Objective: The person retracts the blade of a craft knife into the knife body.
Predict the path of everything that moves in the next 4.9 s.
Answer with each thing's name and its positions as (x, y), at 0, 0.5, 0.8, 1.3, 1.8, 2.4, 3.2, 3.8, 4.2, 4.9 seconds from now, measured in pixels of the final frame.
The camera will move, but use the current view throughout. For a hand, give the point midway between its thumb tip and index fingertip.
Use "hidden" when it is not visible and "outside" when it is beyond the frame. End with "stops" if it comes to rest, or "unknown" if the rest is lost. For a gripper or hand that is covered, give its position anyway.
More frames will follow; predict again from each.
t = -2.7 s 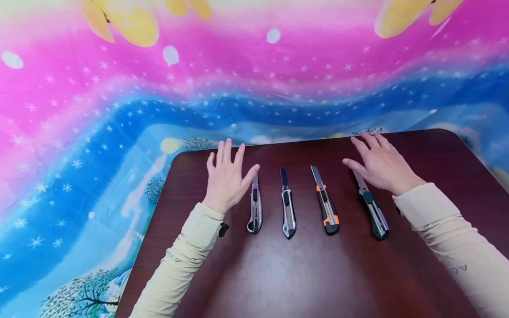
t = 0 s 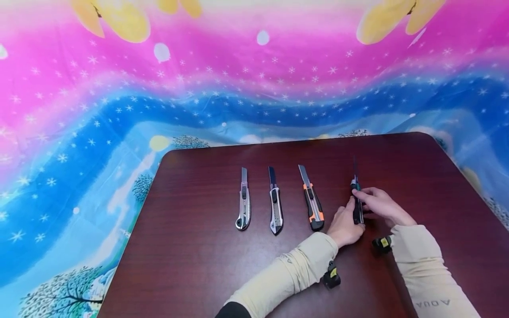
green and black craft knife: (357, 200) (340, 190) (316, 187) (294, 185) (288, 187) (283, 191) (285, 185) (284, 187) stops
right hand: (360, 191) (344, 179) (319, 176) (294, 169) (287, 174) (281, 178) (282, 174) (281, 174) stops

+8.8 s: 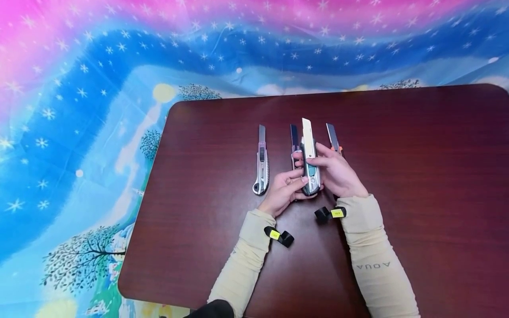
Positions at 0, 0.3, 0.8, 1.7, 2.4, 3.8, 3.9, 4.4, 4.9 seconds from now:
green and black craft knife: (310, 165) (310, 165) (310, 164) (307, 163) (304, 160) (303, 158) (302, 157) (306, 154) (312, 155)
left hand: (314, 174) (314, 173) (313, 172) (310, 170) (308, 169) (304, 166) (304, 166) (306, 168) (314, 171)

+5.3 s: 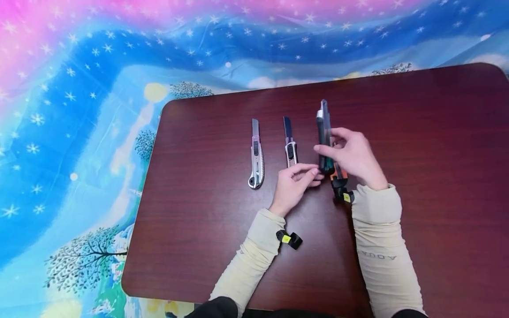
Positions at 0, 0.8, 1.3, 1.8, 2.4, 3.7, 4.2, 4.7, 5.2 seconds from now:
green and black craft knife: (324, 139) (399, 130) (389, 145) (384, 151) (382, 151) (385, 145) stops
orange and black craft knife: (339, 170) (339, 170) (339, 170) (339, 170) (336, 150) (333, 142) (334, 143) (342, 143) (345, 142)
left hand: (322, 170) (343, 167) (344, 166) (341, 167) (341, 167) (337, 159) (340, 164) (340, 167) (343, 170)
right hand: (324, 141) (398, 131) (393, 145) (389, 151) (387, 151) (346, 132) (344, 132) (342, 135) (344, 138)

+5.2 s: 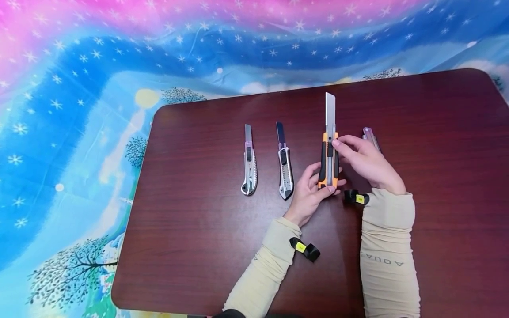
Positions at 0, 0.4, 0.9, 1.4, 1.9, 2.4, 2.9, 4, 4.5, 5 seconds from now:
left hand: (335, 176) (335, 175) (329, 166) stops
right hand: (335, 143) (327, 145) (325, 143) (323, 143) (323, 145) (322, 147) stops

